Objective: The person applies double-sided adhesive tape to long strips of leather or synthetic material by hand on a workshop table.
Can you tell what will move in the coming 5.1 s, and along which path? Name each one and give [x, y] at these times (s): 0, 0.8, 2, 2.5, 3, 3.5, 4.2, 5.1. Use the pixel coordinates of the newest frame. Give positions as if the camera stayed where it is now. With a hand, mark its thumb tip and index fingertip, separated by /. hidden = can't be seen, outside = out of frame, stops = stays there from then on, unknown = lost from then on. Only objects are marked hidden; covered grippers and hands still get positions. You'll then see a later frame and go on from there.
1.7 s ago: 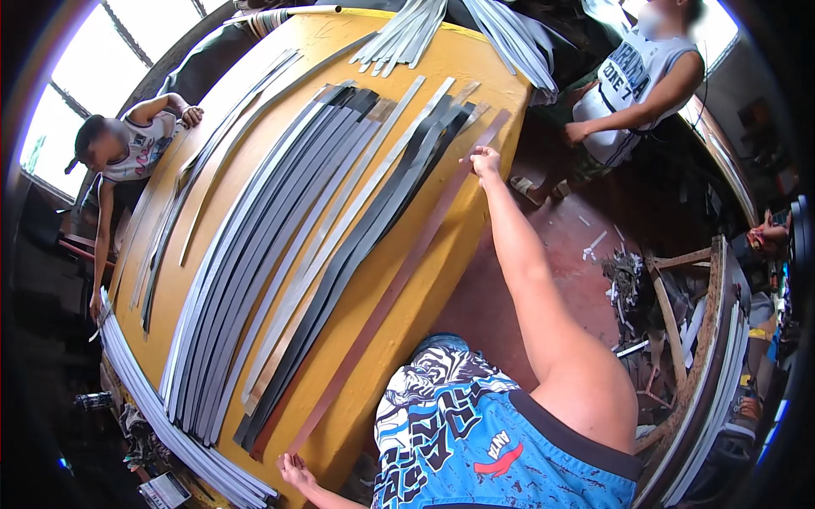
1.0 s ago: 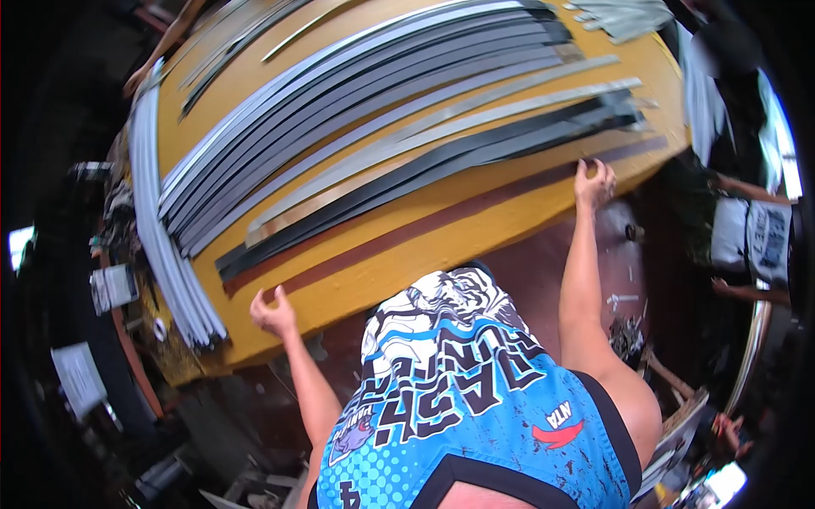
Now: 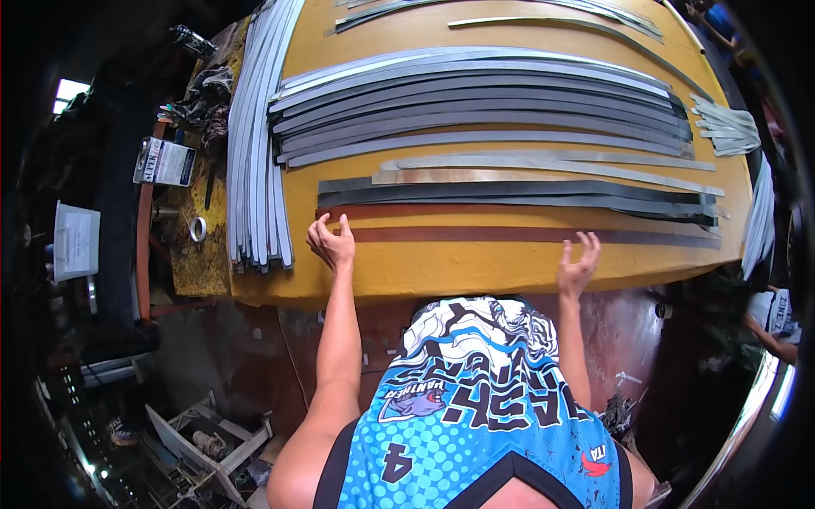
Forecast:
reddish-brown leather strip: [516, 234] [534, 234] [534, 234] [534, 234] [534, 234] [534, 234] [532, 235] [535, 244]
light grey strip with tapered tip: [541, 164] [560, 169] hidden [552, 260] [542, 260] [533, 264] [557, 262] [539, 265]
left hand: [342, 217]/[327, 216] [412, 170]/[404, 166] unknown
right hand: [568, 241]/[580, 234] [495, 240]/[496, 235] unknown

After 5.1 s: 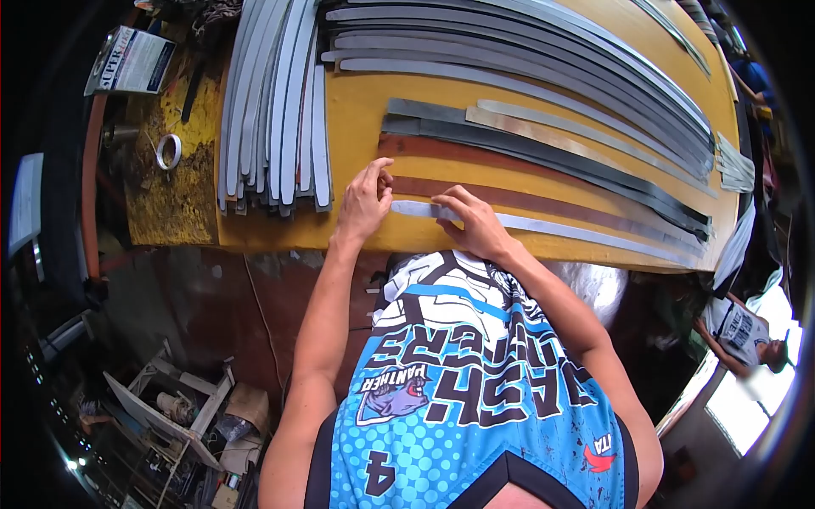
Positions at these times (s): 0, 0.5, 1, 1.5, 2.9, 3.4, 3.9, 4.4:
light grey strip with tapered tip: [560, 230] [550, 225] [539, 215] stops
right hand: [444, 222]/[435, 202] [437, 208]/[435, 191] [432, 198]/[429, 183] stops

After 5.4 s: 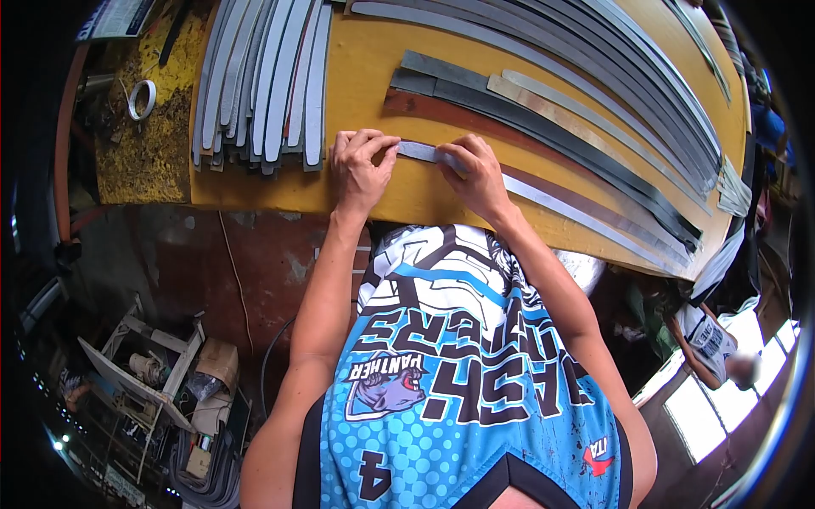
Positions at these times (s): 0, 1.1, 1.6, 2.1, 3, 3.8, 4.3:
reddish-brown leather strip: [555, 191] [573, 198] stops
light grey strip with tapered tip: [555, 205] [575, 208] [579, 212] [580, 213] [576, 212] [570, 210] [566, 203]
left hand: [396, 149]/[395, 142] [401, 147]/[397, 142] [409, 154]/[418, 144] [419, 159]/[419, 145] unknown

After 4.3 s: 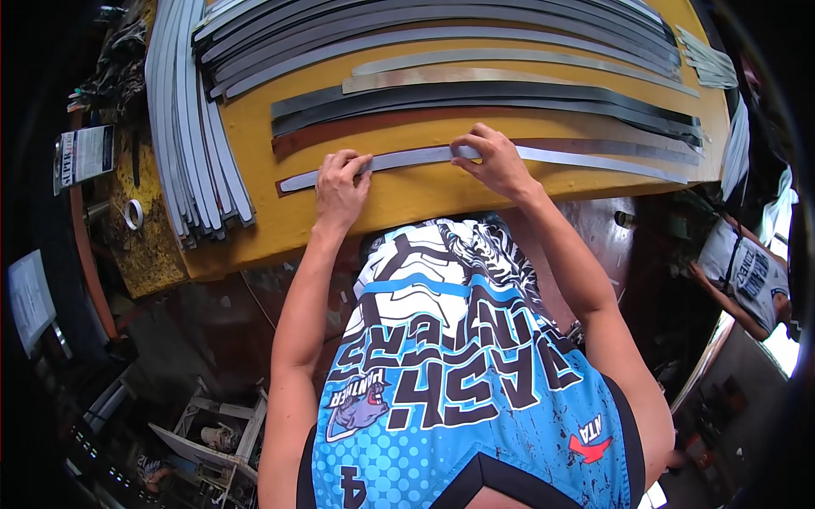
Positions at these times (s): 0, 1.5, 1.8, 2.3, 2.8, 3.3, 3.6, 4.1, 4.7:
left hand: [367, 172]/[366, 158] [390, 170]/[390, 154] [437, 161]/[438, 146] [436, 161]/[436, 148] [438, 160]/[438, 148] [447, 158]/[447, 144] [499, 154]/[499, 140] stops
right hand: [454, 162]/[458, 151] [458, 158]/[457, 149] [453, 158]/[452, 148] [505, 156]/[506, 144] [509, 155]/[511, 143] [509, 153]/[511, 142] [511, 154]/[511, 142] [556, 153]/[559, 143] [556, 152]/[556, 140]

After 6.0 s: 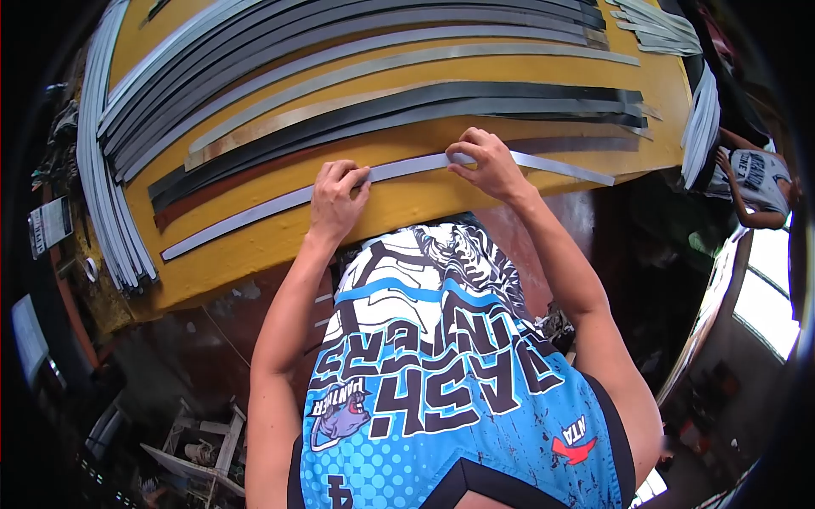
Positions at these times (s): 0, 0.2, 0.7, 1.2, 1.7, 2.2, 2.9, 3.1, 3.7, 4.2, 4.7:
light grey strip with tapered tip: [309, 193] [312, 193] [315, 193] [319, 192] [330, 186] [345, 182] [353, 179] [351, 180] [361, 182] [368, 181] [376, 178]
right hand: [452, 167]/[453, 153] [452, 165]/[451, 154] [451, 165]/[450, 154] [449, 165]/[447, 154] [448, 165]/[446, 151] [504, 159]/[503, 145] [502, 157]/[501, 146] [501, 157]/[500, 146] [495, 163]/[494, 153] [530, 160]/[526, 145] [545, 157]/[543, 147]

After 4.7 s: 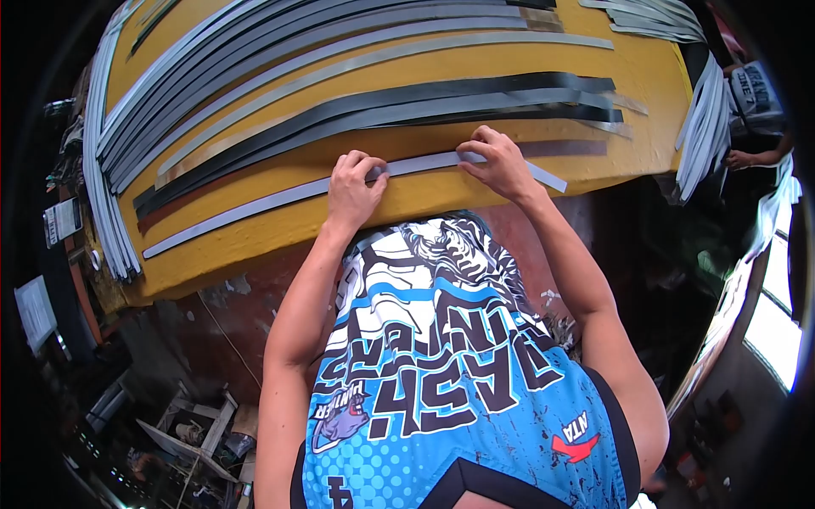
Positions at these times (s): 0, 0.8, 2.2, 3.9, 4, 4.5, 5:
light grey strip with tapered tip: [271, 201] [273, 200] [271, 199] [320, 188] [319, 188] [322, 187] [343, 182]
bunch of black leather strips: [288, 134] [291, 133] [300, 95] stops
left hand: [384, 176]/[382, 168] [390, 143]/[378, 139] [446, 168]/[446, 156] [459, 167]/[459, 155] unknown
right hand: [464, 164]/[464, 152] [461, 164]/[462, 151] [473, 166]/[472, 148] [526, 164]/[526, 152] [526, 164]/[526, 152] [525, 164]/[525, 152] [554, 166]/[554, 148]

